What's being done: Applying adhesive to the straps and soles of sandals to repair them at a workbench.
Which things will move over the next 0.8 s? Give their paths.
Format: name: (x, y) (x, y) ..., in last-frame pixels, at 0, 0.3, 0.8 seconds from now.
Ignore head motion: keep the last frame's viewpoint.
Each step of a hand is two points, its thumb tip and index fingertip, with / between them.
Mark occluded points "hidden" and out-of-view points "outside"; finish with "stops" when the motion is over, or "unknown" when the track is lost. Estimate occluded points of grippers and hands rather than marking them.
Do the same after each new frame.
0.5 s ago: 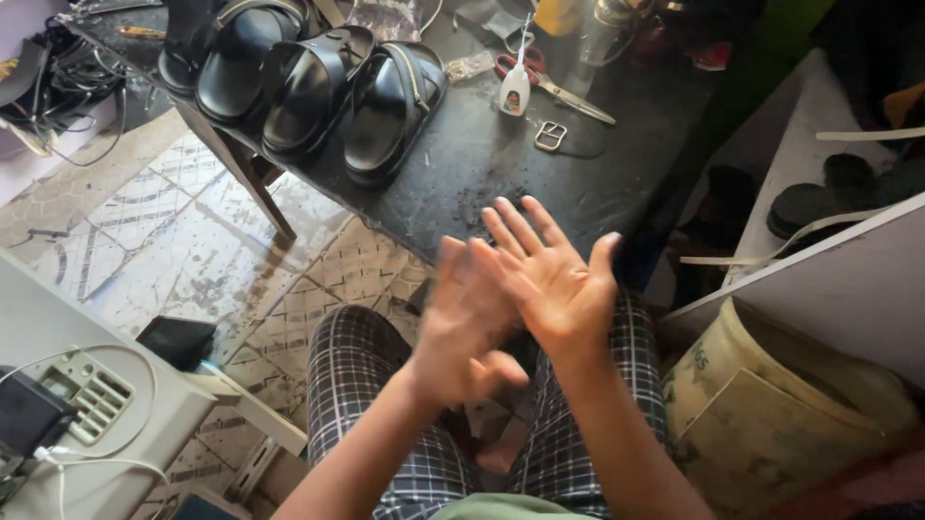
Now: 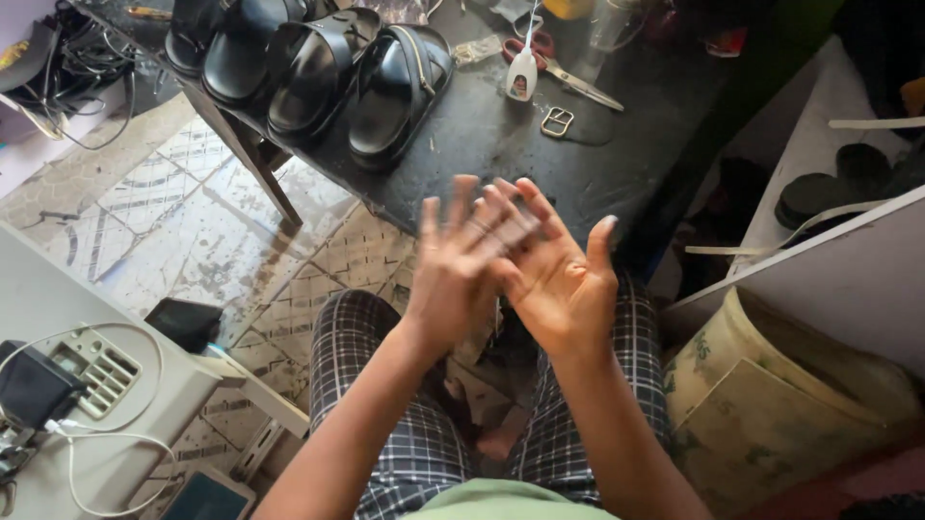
left hand: (512, 267)/(513, 205) (330, 234)/(393, 179) (242, 284)/(338, 198)
right hand: (619, 215)/(521, 183) (654, 221)/(554, 177) (744, 225)/(630, 157)

